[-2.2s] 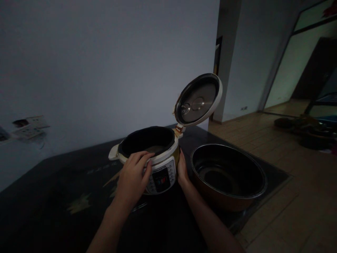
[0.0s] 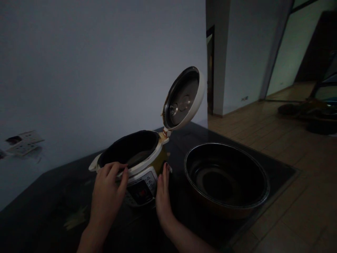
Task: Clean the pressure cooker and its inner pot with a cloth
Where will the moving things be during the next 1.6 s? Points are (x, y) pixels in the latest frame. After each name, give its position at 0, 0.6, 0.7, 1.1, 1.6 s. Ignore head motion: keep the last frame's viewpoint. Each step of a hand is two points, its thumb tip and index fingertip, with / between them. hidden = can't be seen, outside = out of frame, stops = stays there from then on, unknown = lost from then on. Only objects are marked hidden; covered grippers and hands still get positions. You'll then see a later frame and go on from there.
right hand: (160, 174)/(164, 164) (166, 147)/(163, 142) (166, 144)/(162, 141) (162, 136)/(158, 138) unknown

